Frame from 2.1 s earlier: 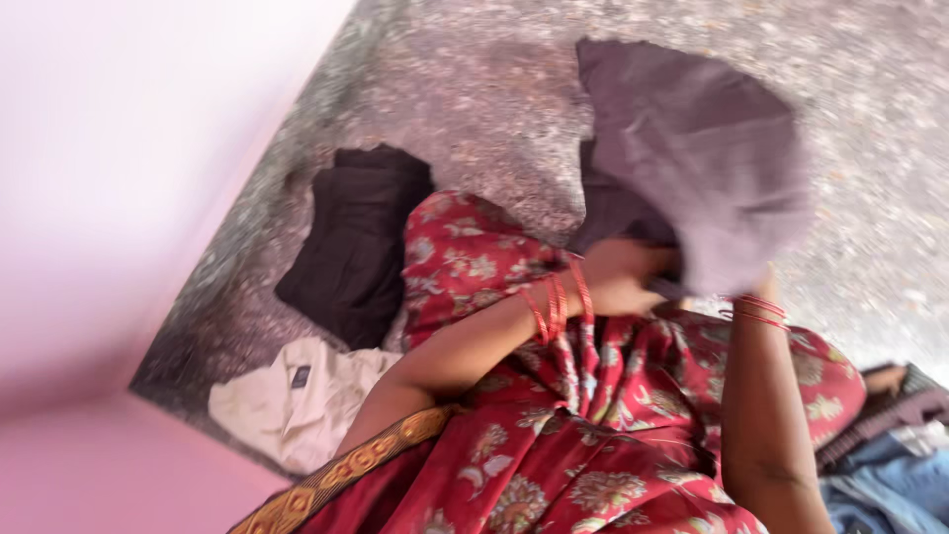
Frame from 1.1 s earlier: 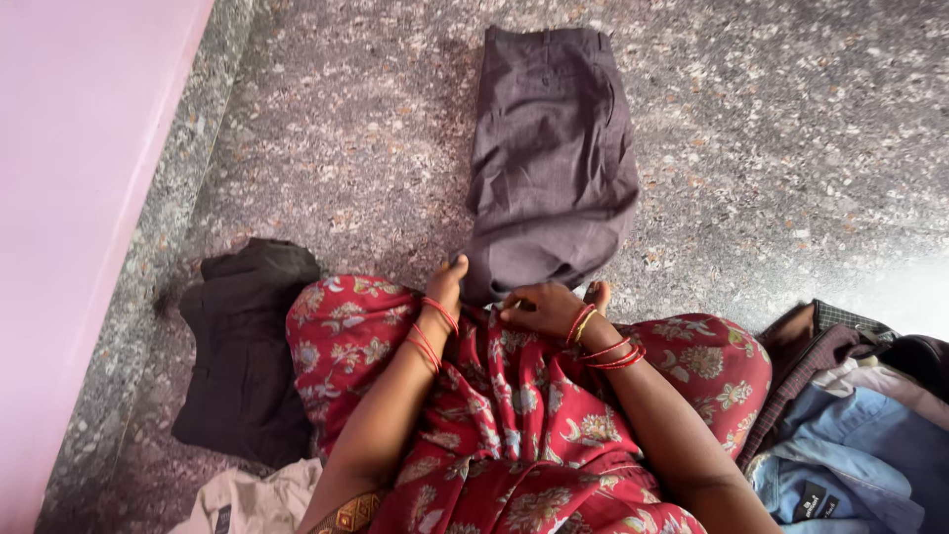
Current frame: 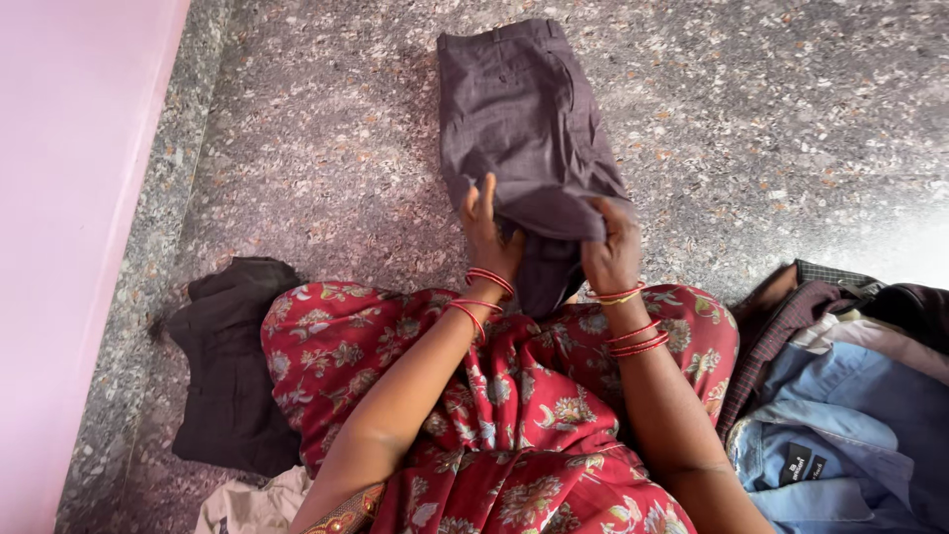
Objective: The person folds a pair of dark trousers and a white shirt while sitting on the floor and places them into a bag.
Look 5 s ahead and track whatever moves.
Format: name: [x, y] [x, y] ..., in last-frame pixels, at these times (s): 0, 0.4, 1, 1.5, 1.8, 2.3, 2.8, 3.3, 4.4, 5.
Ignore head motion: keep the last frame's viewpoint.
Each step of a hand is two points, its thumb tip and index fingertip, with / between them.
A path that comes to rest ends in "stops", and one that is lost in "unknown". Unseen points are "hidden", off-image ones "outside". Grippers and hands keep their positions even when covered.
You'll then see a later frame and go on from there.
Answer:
purple-grey trousers: [531, 156] [528, 156] [444, 175] [289, 202] [222, 269] [343, 188] [363, 176] [339, 172] [308, 179] [293, 177]
left hand: [518, 229]/[493, 181] [499, 228]/[502, 200] [406, 143]/[374, 108] [301, 148]/[235, 130] [224, 144]/[143, 127] [302, 196]/[257, 178] [378, 226]/[340, 201] [358, 225]/[325, 203] [453, 273]/[439, 237] [451, 273]/[440, 238]
right hand: [590, 209]/[587, 194] [570, 222]/[583, 229] [576, 231]/[584, 224] [692, 214]/[687, 185] [711, 228]/[710, 208] [594, 195]/[597, 163] [499, 289]/[521, 252] [560, 220]/[590, 212] [514, 217]/[507, 171] [453, 239]/[470, 183]

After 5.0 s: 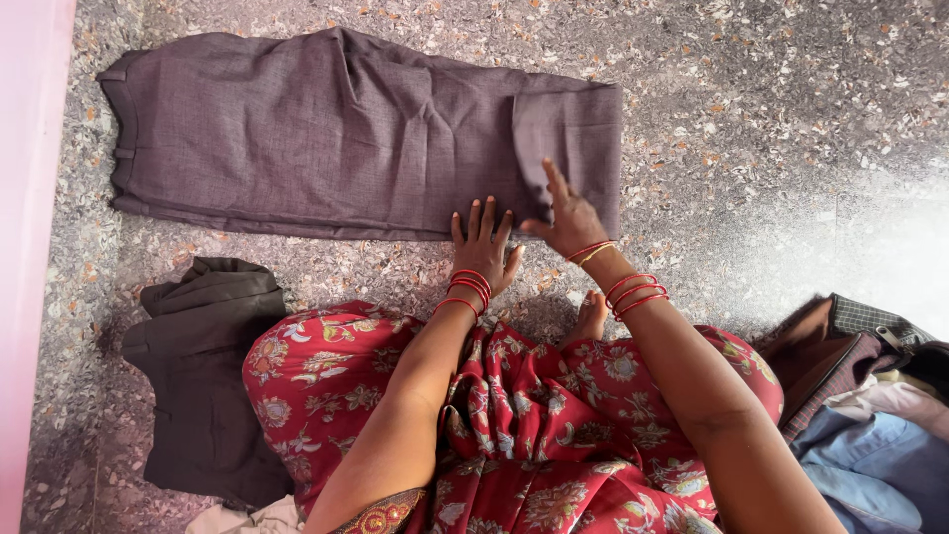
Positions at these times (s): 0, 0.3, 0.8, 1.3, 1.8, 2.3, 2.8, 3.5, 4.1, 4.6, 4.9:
purple-grey trousers: [363, 141] [365, 141] [368, 140] [371, 142] [374, 141] [376, 143] [412, 145] [434, 147] [429, 143] [411, 142] [411, 143]
left hand: [519, 249]/[507, 212] [519, 249]/[506, 211] [521, 247]/[521, 215] [522, 249]/[521, 219] [523, 249]/[517, 212] [522, 251]/[517, 213] [522, 253]/[513, 215] [526, 247]/[514, 212] [526, 248]/[517, 218] [523, 251]/[512, 216] [504, 245]/[485, 208]
right hand: [529, 215]/[553, 157] [530, 216]/[547, 175] [514, 221]/[529, 179] [507, 205]/[530, 161] [509, 173]/[529, 136] [524, 135]/[542, 97] [599, 144]/[639, 116] [665, 215]/[693, 214] [620, 153]/[637, 135] [515, 205]/[515, 180] [508, 188]/[518, 175]

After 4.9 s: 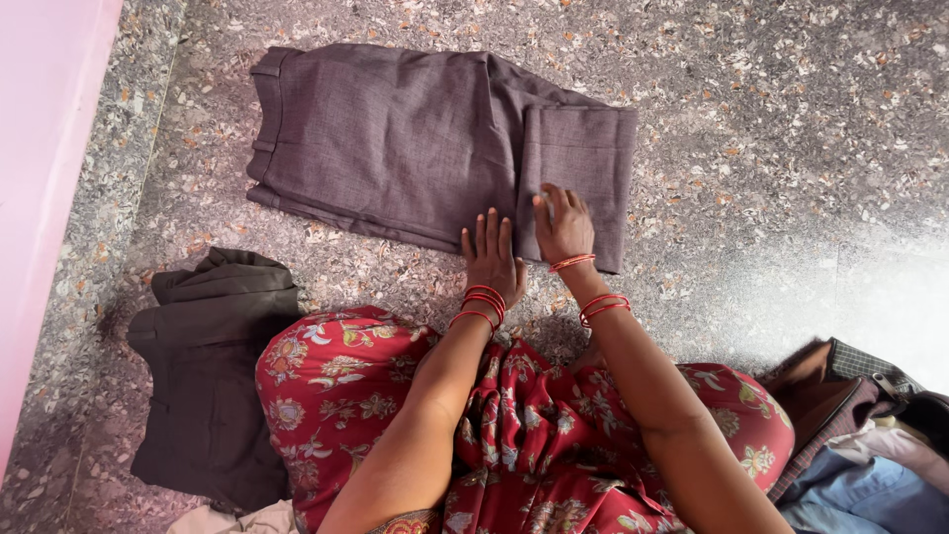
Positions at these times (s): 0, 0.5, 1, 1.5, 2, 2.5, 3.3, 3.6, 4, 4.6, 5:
purple-grey trousers: [442, 151] [440, 157] [443, 156] [456, 152] [511, 163] [514, 169] [544, 196] [533, 218] [494, 217] [491, 217] [494, 207]
left hand: [520, 260]/[505, 222] [525, 259]/[524, 221] [524, 264]/[521, 223] [527, 260]/[526, 222] [533, 258]/[524, 225] [533, 257]/[523, 226] [537, 292]/[522, 253] [545, 284]/[531, 264] [516, 245]/[512, 250] [517, 257]/[510, 223] [550, 259]/[547, 222]
right hand: [532, 206]/[541, 194] [531, 225]/[550, 193] [516, 218]/[530, 182] [542, 153]/[568, 118] [600, 171]/[628, 140] [629, 176]/[648, 160] [700, 230]/[718, 236] [670, 213]/[687, 204] [539, 274]/[532, 261] [551, 254]/[559, 237] [556, 251]/[584, 219]

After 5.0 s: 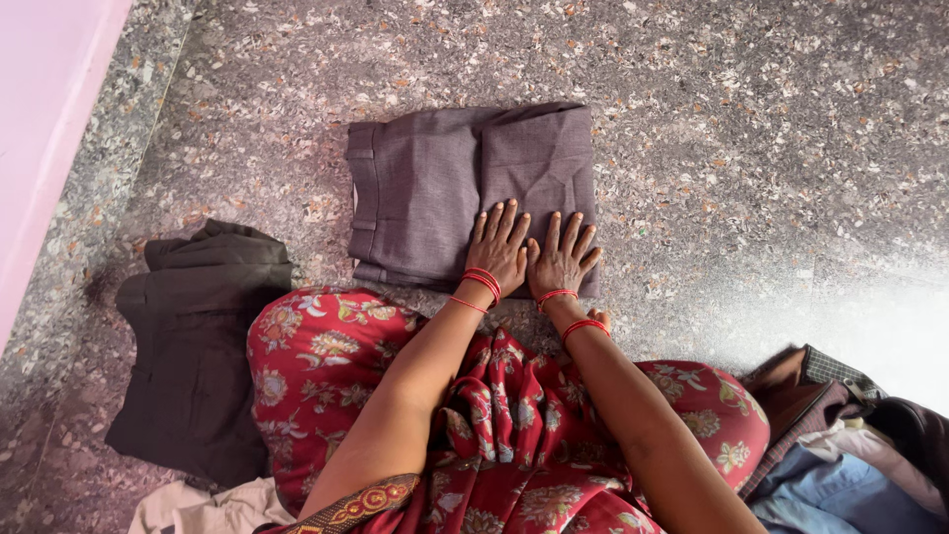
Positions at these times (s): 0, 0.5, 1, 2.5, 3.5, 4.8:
purple-grey trousers: [474, 196] [461, 185] [461, 193] [500, 187] [500, 173] [496, 232]
left hand: [524, 247]/[523, 213] [580, 187]/[575, 146] [520, 166]/[505, 108] [444, 233]/[408, 221] [432, 228]/[442, 203] [445, 210]/[420, 183]
right hand: [531, 242]/[558, 214] [518, 238]/[551, 204] [510, 237]/[548, 199] [497, 313]/[513, 252] [547, 268]/[548, 252] [547, 225]/[579, 206]

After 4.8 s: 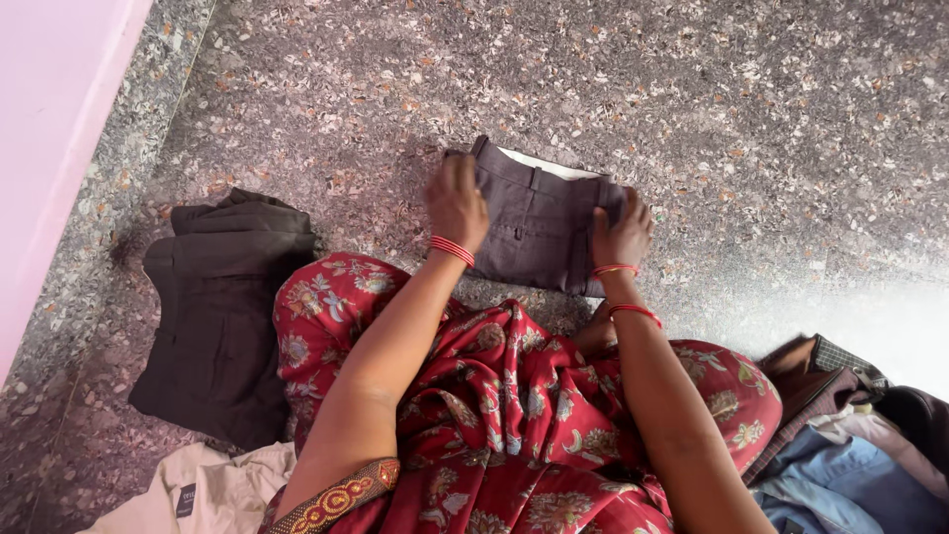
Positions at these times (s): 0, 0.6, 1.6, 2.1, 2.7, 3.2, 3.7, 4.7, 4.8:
purple-grey trousers: [537, 220] [539, 223] [547, 201] [548, 200] [514, 199] [553, 213] [547, 223] [632, 301] [671, 334]
left hand: [485, 194]/[459, 165] [528, 219]/[504, 165] [528, 195]/[493, 143] [529, 194]/[495, 141] [504, 199]/[467, 161] [505, 236]/[483, 223] [498, 234]/[483, 243] [593, 271]/[601, 271] [634, 314]/[644, 296]
right hand: [591, 214]/[625, 195] [537, 220]/[581, 185] [542, 197]/[590, 160] unknown

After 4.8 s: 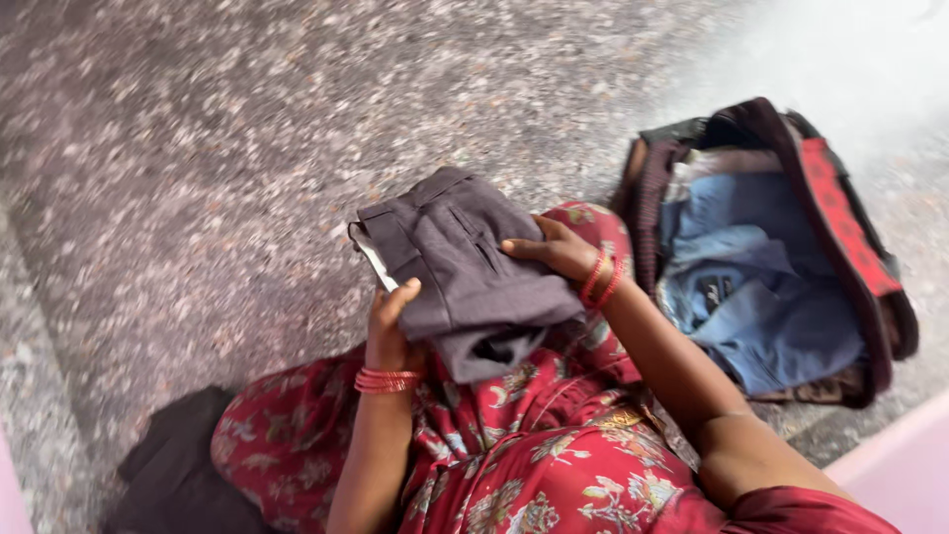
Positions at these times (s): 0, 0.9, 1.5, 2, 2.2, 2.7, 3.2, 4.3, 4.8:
purple-grey trousers: [464, 270] [738, 252] [775, 250] [763, 248] [747, 240] [744, 235] [762, 222] hidden hidden
black trousers: [175, 475] [175, 475] [175, 475] [175, 475] [175, 475] [175, 475] [175, 475] [264, 517] [169, 383]
left hand: [410, 286]/[416, 265] [689, 289]/[651, 264] [727, 319]/[701, 265] [715, 326]/[709, 267] [709, 321]/[706, 264] [702, 316]/[699, 264] [723, 296]/[705, 246] outside [242, 388]/[212, 380]
right hand: [505, 247]/[504, 230] [772, 251]/[806, 253] [827, 247]/[861, 250] [818, 229]/[858, 202] [823, 221]/[839, 212] [723, 248]/[766, 218] [711, 252]/[756, 221] outside [325, 380]/[308, 359]

